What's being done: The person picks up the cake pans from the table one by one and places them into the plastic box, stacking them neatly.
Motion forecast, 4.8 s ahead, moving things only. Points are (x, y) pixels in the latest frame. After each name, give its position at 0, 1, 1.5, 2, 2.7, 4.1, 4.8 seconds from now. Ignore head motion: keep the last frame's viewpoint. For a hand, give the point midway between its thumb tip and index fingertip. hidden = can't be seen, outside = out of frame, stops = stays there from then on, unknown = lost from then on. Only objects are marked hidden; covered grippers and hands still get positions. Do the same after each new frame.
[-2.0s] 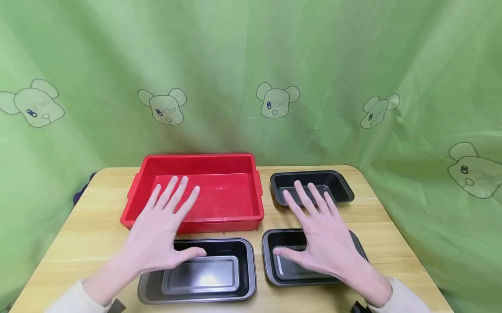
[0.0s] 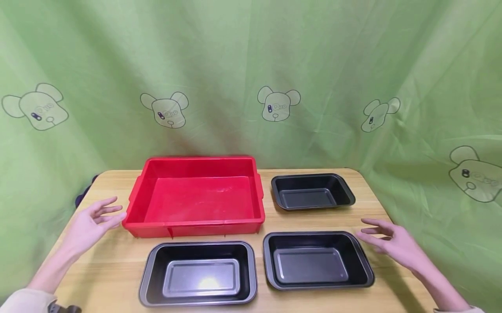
black metal loaf pan: (317, 260) (317, 260) (317, 260) (317, 260) (317, 260) (320, 237) (298, 216)
left hand: (137, 205) (145, 209) stops
right hand: (371, 225) (365, 240) unknown

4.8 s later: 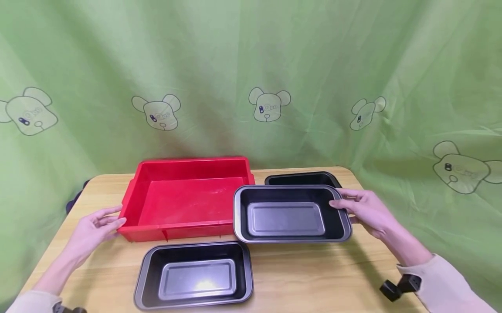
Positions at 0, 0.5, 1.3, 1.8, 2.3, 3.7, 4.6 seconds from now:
black metal loaf pan: (292, 214) (274, 204) (243, 191) (228, 182) (209, 183) (182, 196) (181, 195)
right hand: (343, 196) (321, 188) (293, 175) (278, 169) (260, 170) (231, 181) (228, 181)

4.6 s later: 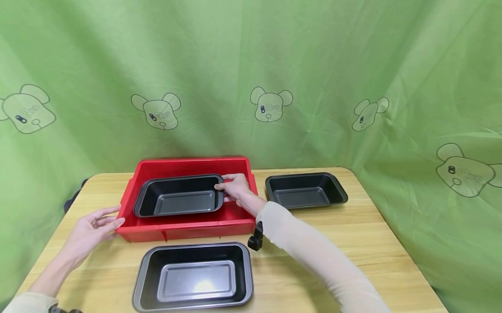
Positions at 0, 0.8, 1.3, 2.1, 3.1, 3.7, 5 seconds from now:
right hand: (229, 182) (233, 183) (238, 177) (261, 190) (275, 231) (259, 248) (249, 253)

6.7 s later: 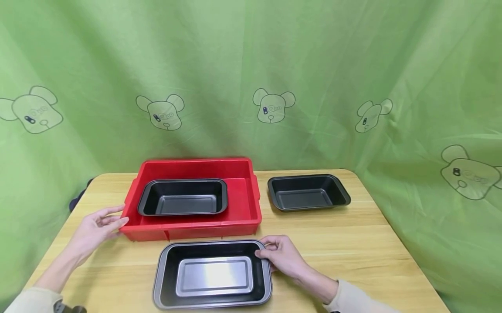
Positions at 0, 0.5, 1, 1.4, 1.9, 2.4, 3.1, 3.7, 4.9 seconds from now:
black metal loaf pan: (213, 274) (220, 270) (225, 265) (226, 251) (225, 231) (223, 210) (213, 192) (201, 186) (189, 190)
right hand: (266, 250) (275, 246) (280, 238) (284, 226) (284, 208) (280, 193) (267, 175) (253, 171) (237, 175)

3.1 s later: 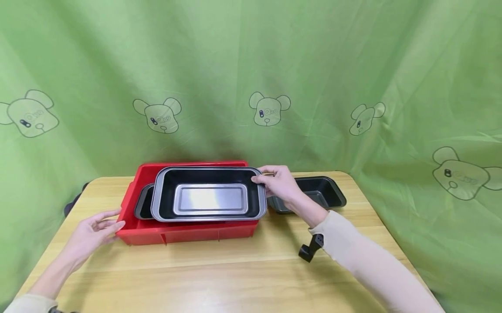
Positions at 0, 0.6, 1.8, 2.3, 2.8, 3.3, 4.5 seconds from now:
black metal loaf pan: (209, 194) (198, 189) (186, 192) (183, 195) (182, 196) stops
right hand: (264, 177) (250, 173) (234, 177) (231, 179) (230, 180) (229, 182) (232, 185)

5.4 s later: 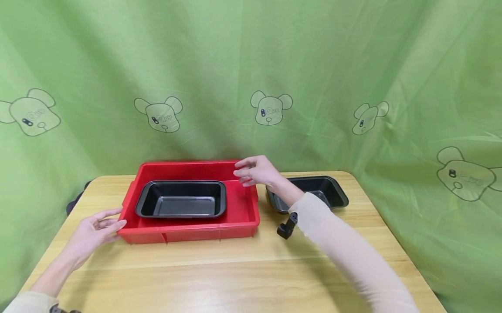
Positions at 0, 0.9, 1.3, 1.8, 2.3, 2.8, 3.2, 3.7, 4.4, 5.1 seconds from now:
right hand: (247, 170) (300, 168) (320, 169) (346, 173) (356, 182) (350, 186) (346, 187) (347, 189) (351, 193) (353, 197)

